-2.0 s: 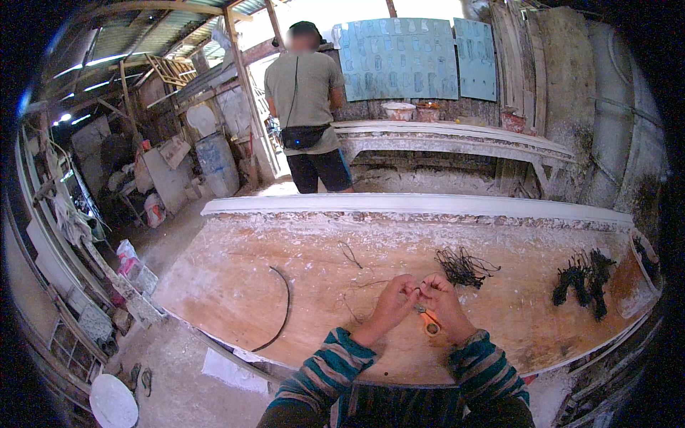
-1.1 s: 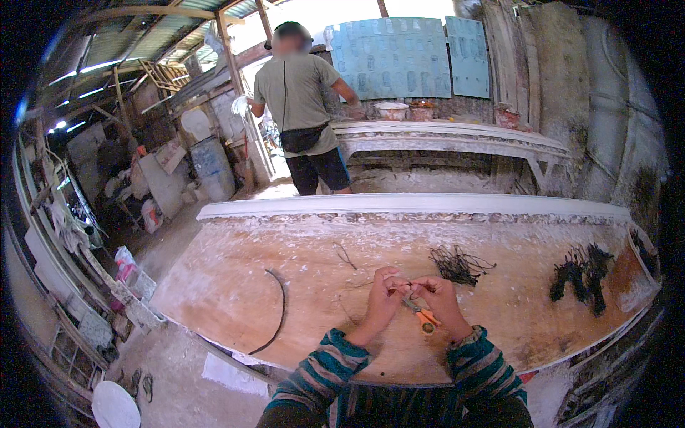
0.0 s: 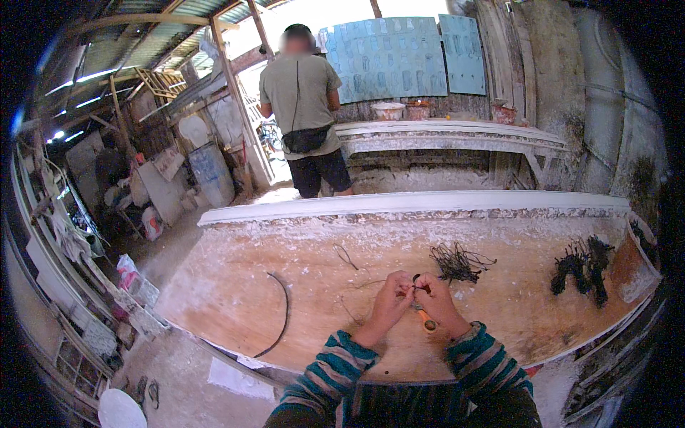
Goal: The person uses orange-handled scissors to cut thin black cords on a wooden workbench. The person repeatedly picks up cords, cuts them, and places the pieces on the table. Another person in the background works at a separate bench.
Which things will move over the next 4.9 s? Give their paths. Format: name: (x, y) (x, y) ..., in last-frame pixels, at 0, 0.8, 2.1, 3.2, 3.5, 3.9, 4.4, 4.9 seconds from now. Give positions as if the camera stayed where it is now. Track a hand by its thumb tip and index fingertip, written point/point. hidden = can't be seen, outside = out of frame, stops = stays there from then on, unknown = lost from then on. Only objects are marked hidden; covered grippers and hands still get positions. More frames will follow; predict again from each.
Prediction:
short black strip of cord strands: (415, 280) (414, 281) (409, 284) (409, 281) (405, 288) (410, 297) (413, 304) (419, 307)
left hand: (412, 290)/(406, 274) (410, 286)/(411, 282) (408, 288)/(408, 284) (404, 286)/(405, 283) (409, 294)/(412, 290) (417, 305)/(420, 297) (413, 308)/(420, 311) (414, 299)/(421, 304)

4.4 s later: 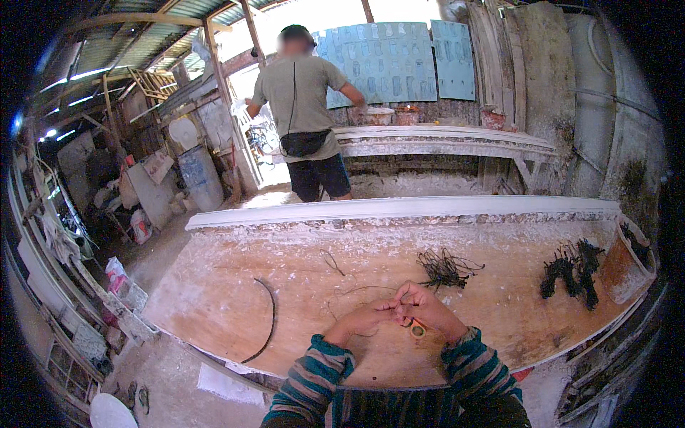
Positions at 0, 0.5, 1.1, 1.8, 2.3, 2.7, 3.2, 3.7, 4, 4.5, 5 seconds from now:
short black strip of cord strands: (400, 310) (407, 313) (397, 295) (386, 283) (383, 286) (389, 292) (417, 293) (388, 284) (381, 295) (396, 285) (408, 290)
left hand: (401, 314)/(407, 317) (401, 305)/(408, 310) (399, 300)/(404, 291) (376, 283)/(377, 281) (375, 281)/(376, 283) (385, 286)/(385, 289) (403, 309)/(403, 307) (372, 279)/(371, 276) (368, 280)/(366, 273) (386, 293)/(385, 290) (398, 306)/(396, 306)
right hand: (398, 309)/(399, 302) (407, 299)/(407, 298) (407, 290)/(408, 278) (404, 295)/(398, 284) (401, 300)/(390, 293) (403, 297)/(398, 291) (428, 280)/(429, 270) (406, 294)/(407, 291) (397, 308)/(393, 306) (403, 300)/(406, 294) (424, 281)/(421, 271)

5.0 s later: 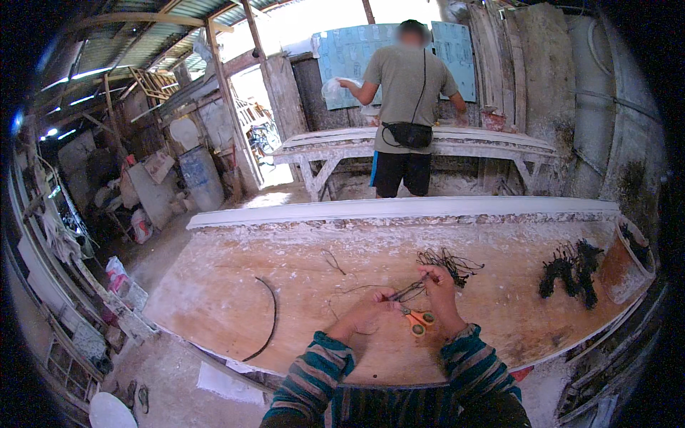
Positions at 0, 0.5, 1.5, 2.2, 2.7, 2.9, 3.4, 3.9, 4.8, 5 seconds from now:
short black strip of cord strands: (408, 289) (378, 298) (409, 299) (379, 293) (386, 291) (400, 289) (413, 290) (383, 287) (400, 289) (416, 291)
left hand: (398, 304)/(396, 304) (364, 277)/(365, 274) (397, 320)/(398, 318) (370, 279)/(371, 278) (377, 286)/(378, 286) (390, 299)/(390, 298) (404, 306)/(400, 307) (369, 276)/(365, 278) (392, 298)/(391, 296) (407, 313)/(409, 309)
right hand: (423, 280)/(420, 270) (391, 313)/(388, 310) (421, 283)/(424, 279) (393, 308)/(391, 305) (393, 305)/(394, 302) (407, 289)/(408, 287) (422, 277)/(424, 269) (399, 300)/(399, 296) (407, 290)/(410, 287) (423, 280)/(423, 275)

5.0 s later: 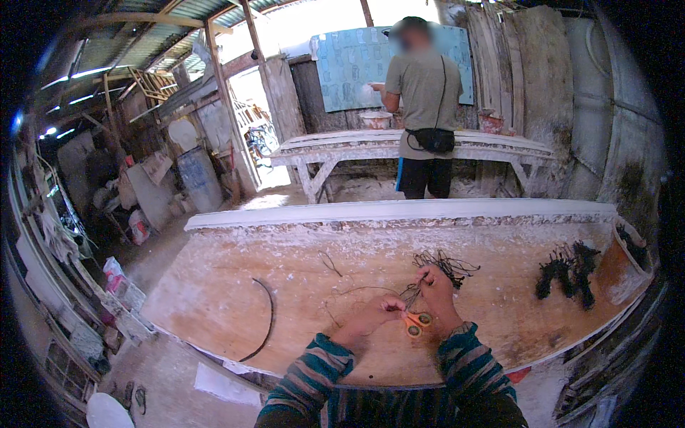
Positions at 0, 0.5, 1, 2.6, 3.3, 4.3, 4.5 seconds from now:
short black strip of cord strands: (412, 293) (410, 291) (375, 294) (408, 296) (409, 290) (374, 300) (376, 304)
left hand: (404, 315)/(405, 310) (406, 309)/(404, 310) (363, 276)/(362, 277) (406, 315)/(398, 317) (398, 304)/(398, 304) (369, 281)/(366, 282) (372, 285)/(369, 284)
right hand: (420, 282)/(419, 277) (422, 280)/(419, 272) (386, 311)/(385, 304) (417, 281)/(416, 277) (421, 278)/(421, 275) (381, 319)/(378, 314) (380, 324)/(380, 317)

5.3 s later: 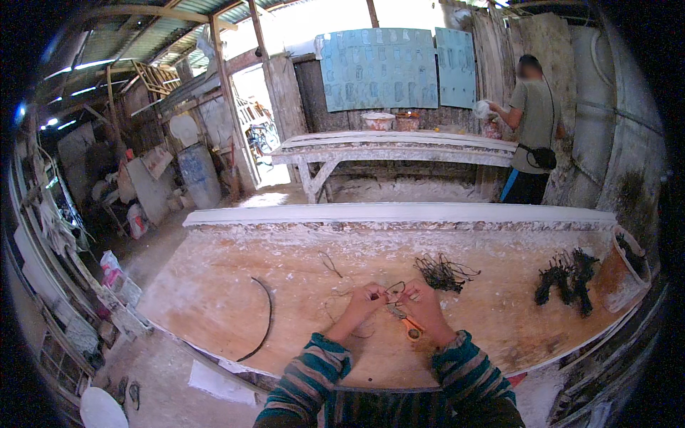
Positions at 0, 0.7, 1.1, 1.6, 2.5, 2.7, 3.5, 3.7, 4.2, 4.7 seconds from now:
short black strip of cord strands: (395, 291) (414, 293) (415, 293) (413, 295) (398, 285) (390, 284) (375, 287) (375, 289) stops
left hand: (386, 296)/(388, 294) (408, 313)/(409, 312) (412, 310)/(416, 313) (414, 312)/(417, 316) (381, 286)/(382, 283) (373, 279)/(375, 277) (362, 272)/(362, 278) stops
right hand: (398, 297)/(403, 295) (422, 288)/(420, 281) (420, 286)/(419, 279) (422, 284)/(420, 276) (414, 285)/(416, 283) (409, 289)/(412, 289) (392, 302)/(396, 303) (390, 306)/(394, 307) (388, 310)/(391, 310) (385, 312)/(390, 311)

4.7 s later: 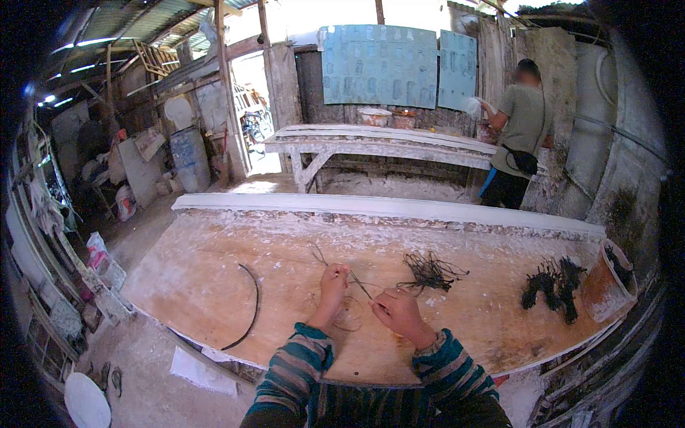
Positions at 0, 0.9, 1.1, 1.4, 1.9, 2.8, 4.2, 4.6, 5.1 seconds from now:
short black strip of cord strands: (361, 286) (435, 275) (442, 271) (443, 269) (428, 270) hidden hidden hidden hidden
long curved black rubber strip: (257, 308) (257, 308) (257, 308) (253, 308) (256, 303) (378, 291) (382, 288) (386, 290) (381, 287)
left hand: (348, 267)/(348, 271) (348, 271)/(344, 266) (302, 286)/(296, 275) (259, 307)/(247, 288) (259, 299)/(255, 282) (374, 286)/(375, 272) (380, 290)/(379, 281) stops
right hand: (373, 306)/(379, 306) (428, 268)/(431, 268) (432, 266)/(438, 265) (435, 266)/(440, 264) (420, 273)/(430, 262) (383, 291)/(378, 288) (381, 291)/(382, 288) stops

